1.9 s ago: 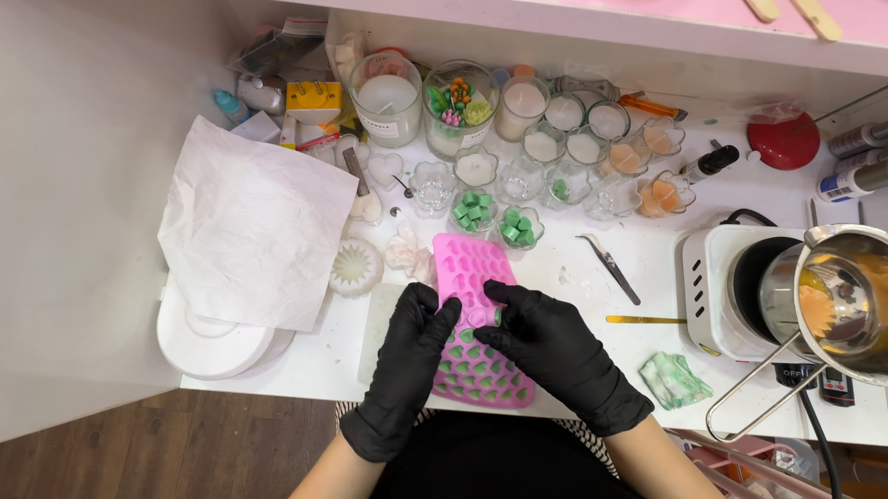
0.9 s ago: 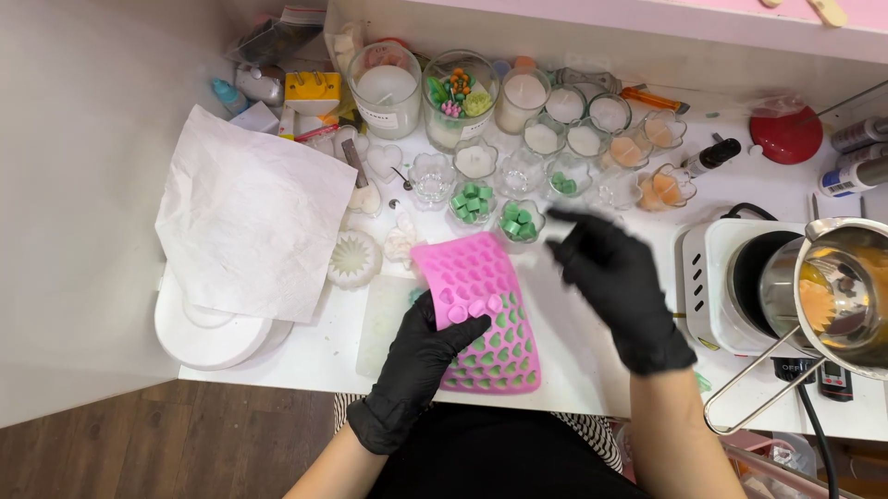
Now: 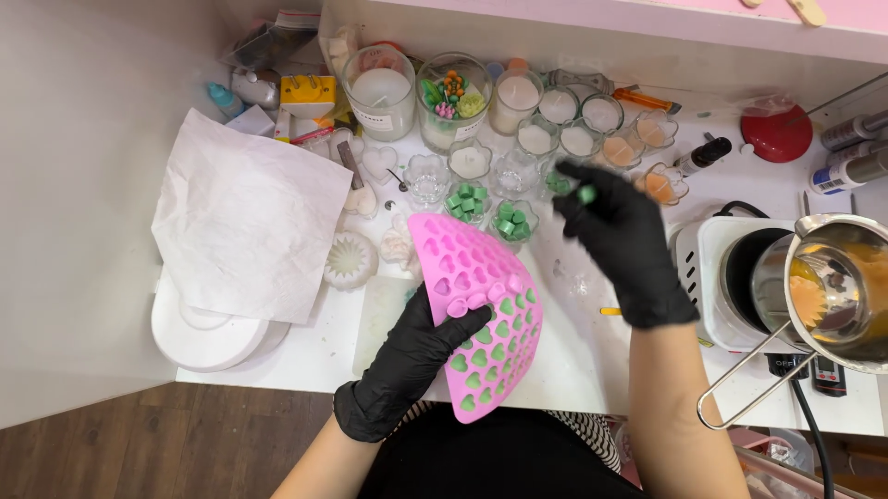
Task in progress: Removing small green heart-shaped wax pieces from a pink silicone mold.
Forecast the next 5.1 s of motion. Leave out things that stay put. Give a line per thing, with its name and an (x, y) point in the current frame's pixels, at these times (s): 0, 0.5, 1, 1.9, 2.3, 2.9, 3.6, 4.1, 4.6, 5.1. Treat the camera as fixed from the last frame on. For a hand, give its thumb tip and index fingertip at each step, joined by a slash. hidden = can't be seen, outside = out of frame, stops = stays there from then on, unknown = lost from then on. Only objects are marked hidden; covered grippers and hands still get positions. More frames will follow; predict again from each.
pink silicone heart mold: (483, 308) (483, 293) (510, 290) (549, 308) (533, 303) (535, 290) (561, 280) (581, 278) (566, 293) (579, 283)
green wax heart: hidden hidden (517, 305) (559, 232) hidden hidden hidden hidden hidden hidden
left hand: (483, 318)/(478, 273) (475, 315)/(468, 264) (507, 322)/(509, 280) (582, 246)/(586, 223) (574, 187)/(576, 149) (561, 339)/(587, 311) (582, 313)/(595, 270) (596, 311)/(607, 264) (574, 207)/(564, 170) (599, 328)/(600, 274)
right hand: (557, 214)/(554, 176) (553, 271)/(538, 261) (531, 319)/(533, 307) (567, 313)/(571, 292) (555, 326)/(561, 298) (568, 347)/(560, 342) (586, 324)/(594, 303) (605, 314)/(610, 304) (602, 315)/(609, 300) (593, 326)/(605, 301)

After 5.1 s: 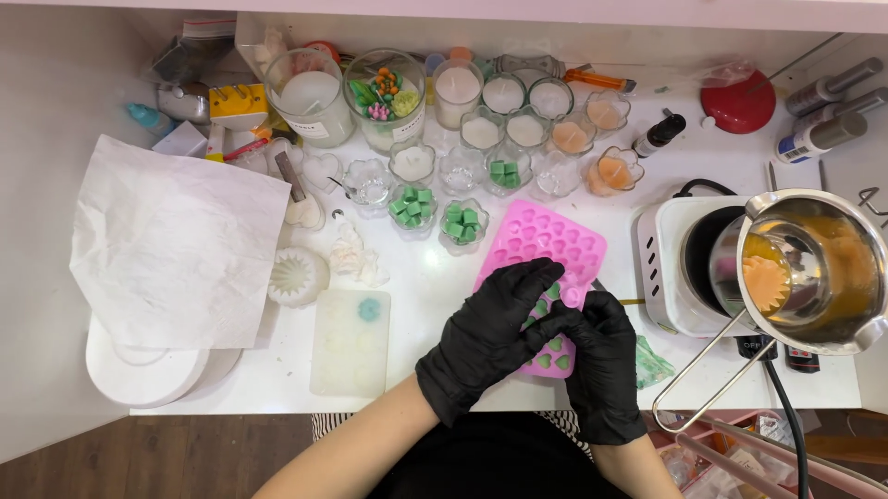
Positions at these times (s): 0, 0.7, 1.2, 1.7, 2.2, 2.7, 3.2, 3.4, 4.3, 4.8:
pink silicone heart mold: (544, 277) (529, 290) (536, 280) (526, 289) (541, 280) (539, 293) (536, 291) (540, 287) stops
green wax heart: (552, 292) (520, 181) hidden hidden hidden hidden hidden hidden hidden hidden
green wax heart: hidden hidden (527, 280) (520, 196) hidden hidden hidden hidden hidden hidden
green wax heart: hidden hidden hidden hidden hidden hidden hidden (509, 268) (503, 180) hidden
left hand: (563, 324)/(558, 269) (535, 191)/(518, 154) (546, 304)/(539, 259) (543, 214)/(527, 179) (541, 288)/(530, 251) (544, 273)/(534, 241) (530, 252)/(515, 218) (526, 285)/(513, 249) (524, 196)/(513, 168) (525, 288)/(514, 249)
right hand: (567, 319)/(577, 292) (558, 305)/(567, 281) (555, 298)/(554, 263) (550, 304)/(549, 262) (562, 299)/(557, 262) (574, 302)/(563, 270) (563, 308)/(555, 292) (567, 301)/(550, 281) (587, 311)/(571, 295) (589, 300)/(570, 275)

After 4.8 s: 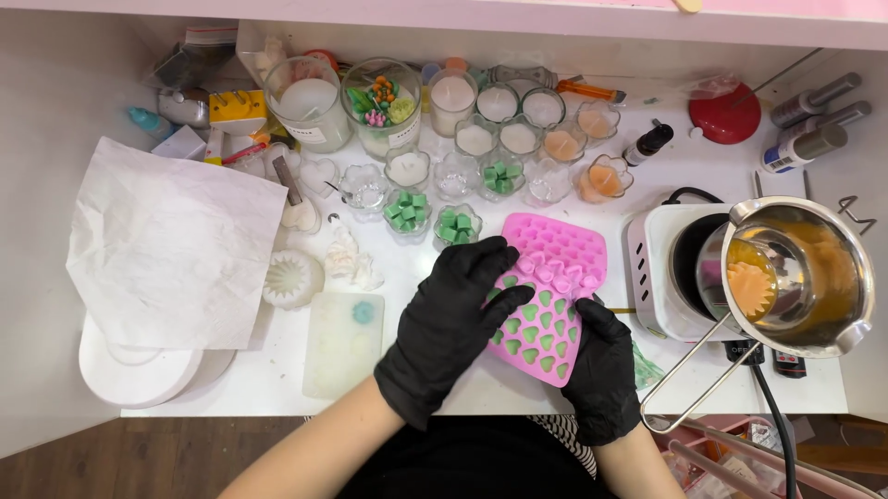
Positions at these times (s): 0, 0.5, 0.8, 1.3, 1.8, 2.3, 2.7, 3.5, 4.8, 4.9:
pink silicone heart mold: (544, 295) (539, 311) (543, 312) (556, 317) (535, 310) (526, 321) stops
green wax heart: hidden (494, 284) (499, 286) (512, 299) hidden hidden hidden hidden hidden hidden
small glass cup of green wax hearts: (455, 227) (455, 227) (455, 227) (455, 227) (455, 227) (441, 207) (432, 216) (449, 223) stops
left hand: (523, 295)/(514, 256) (512, 297)/(501, 265) (516, 304)/(508, 270) (533, 320)/(527, 287) (499, 259)/(499, 248) (479, 223)/(475, 211) (484, 211)/(484, 211) (486, 324)/(486, 308) (503, 306)/(488, 287) (503, 305)/(490, 287)
right hand: (587, 307)/(569, 283) (583, 325)/(556, 308) (589, 322)/(563, 307) (594, 321)/(568, 295) (578, 324)/(554, 307) (564, 342)/(548, 306) (558, 339)/(544, 303) (556, 346)/(574, 309) (511, 347)/(513, 316) (509, 347)/(512, 312)

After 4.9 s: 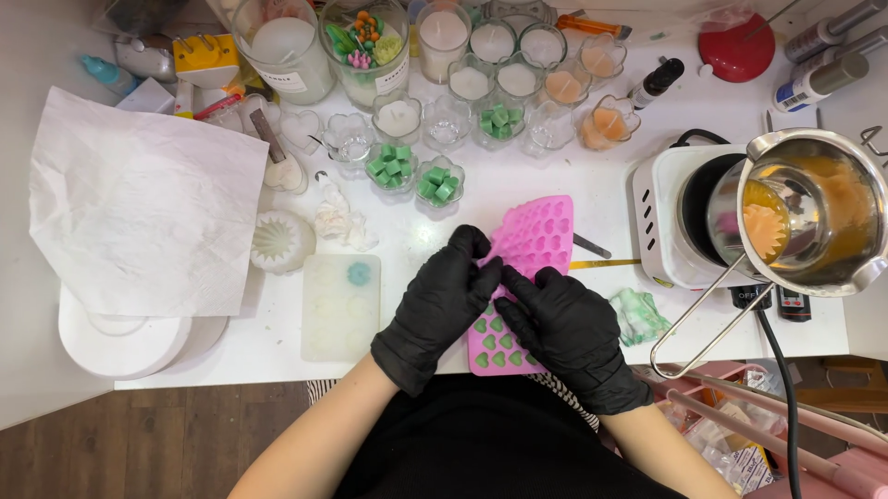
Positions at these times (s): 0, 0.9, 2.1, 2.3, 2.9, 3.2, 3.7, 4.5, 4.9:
pink silicone heart mold: (522, 280) (517, 276) (508, 269) (505, 270) (502, 261) (495, 262) (497, 274) stops
left hand: (499, 267)/(484, 248) (497, 254)/(495, 223) (505, 236)/(493, 200) (504, 235)/(491, 200) (493, 239)/(478, 199) (484, 242)/(476, 209) (487, 253)/(478, 217) stops
right hand: (506, 310)/(508, 274) (506, 303)/(517, 265) (506, 300)/(540, 264) (509, 295)/(538, 261) (508, 305)/(539, 261) (567, 269)/(561, 238) (529, 277)/(531, 244) (524, 285)/(528, 239) (511, 294)/(517, 239)

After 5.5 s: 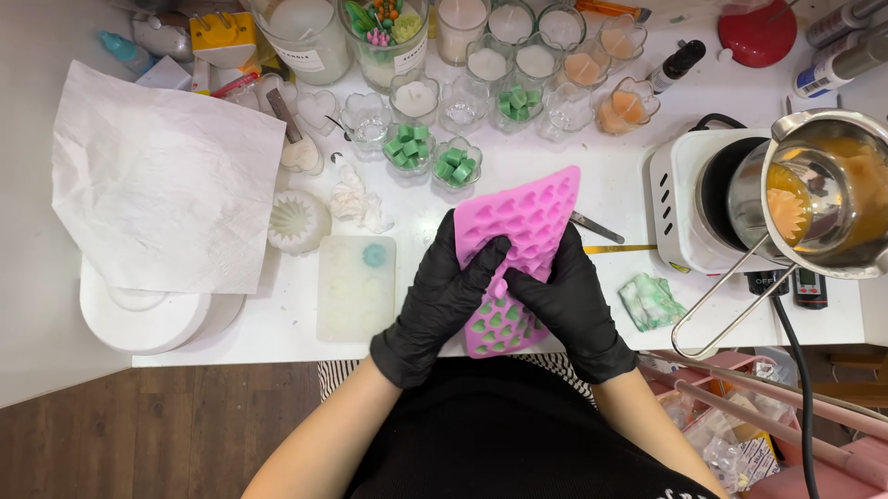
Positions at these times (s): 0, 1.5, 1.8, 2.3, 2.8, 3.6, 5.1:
pink silicone heart mold: (511, 261) (512, 264) (521, 281) (536, 262) (523, 246) stops
left hand: (504, 256)/(488, 210) (487, 273)/(486, 220) (490, 273)/(498, 243) (471, 274)/(484, 254) (484, 271)/(478, 264) (483, 271)/(476, 259) (493, 270)/(472, 266)
right hand: (511, 280)/(535, 215) (523, 285)/(543, 220) (530, 288)/(549, 230) (549, 272)/(570, 226) (540, 274)/(598, 204) (535, 275)/(516, 248) (554, 270)/(529, 256)

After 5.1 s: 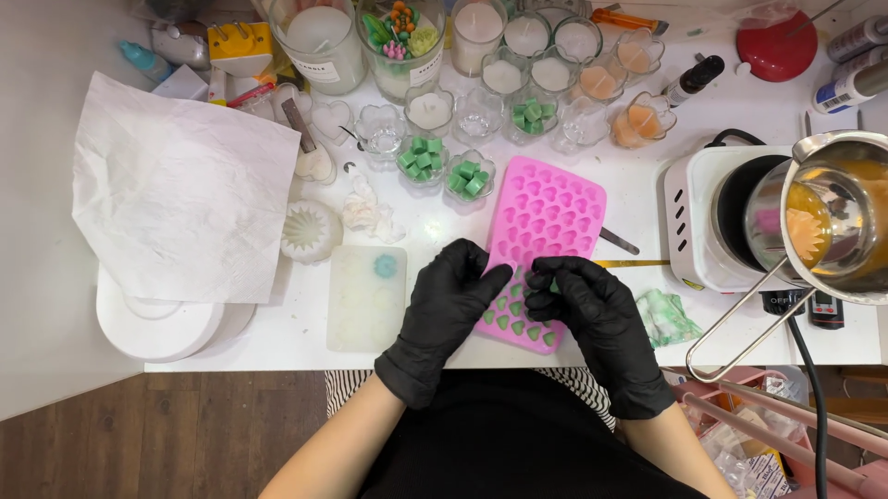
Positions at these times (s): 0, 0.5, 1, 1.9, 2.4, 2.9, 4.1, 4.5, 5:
handful of green wax hearts: hidden (565, 285) (582, 290) (611, 288) (587, 297) (597, 291) (621, 290) (566, 305) (590, 304)
left hand: (507, 277)/(485, 273) (520, 275)/(499, 281) (494, 272)/(481, 253) (529, 284)/(522, 257) (528, 287)/(529, 254) (528, 284)/(525, 251) (504, 290)/(503, 276) (511, 296)/(506, 283) (512, 289)/(491, 269)
right hand: (568, 278)/(542, 263) (534, 303)/(542, 261) (558, 303)/(556, 269) (581, 287)/(570, 269) (561, 312)/(566, 276) (571, 294)/(565, 272) (596, 290)/(590, 274) (541, 318)/(541, 279) (567, 306)/(558, 285)

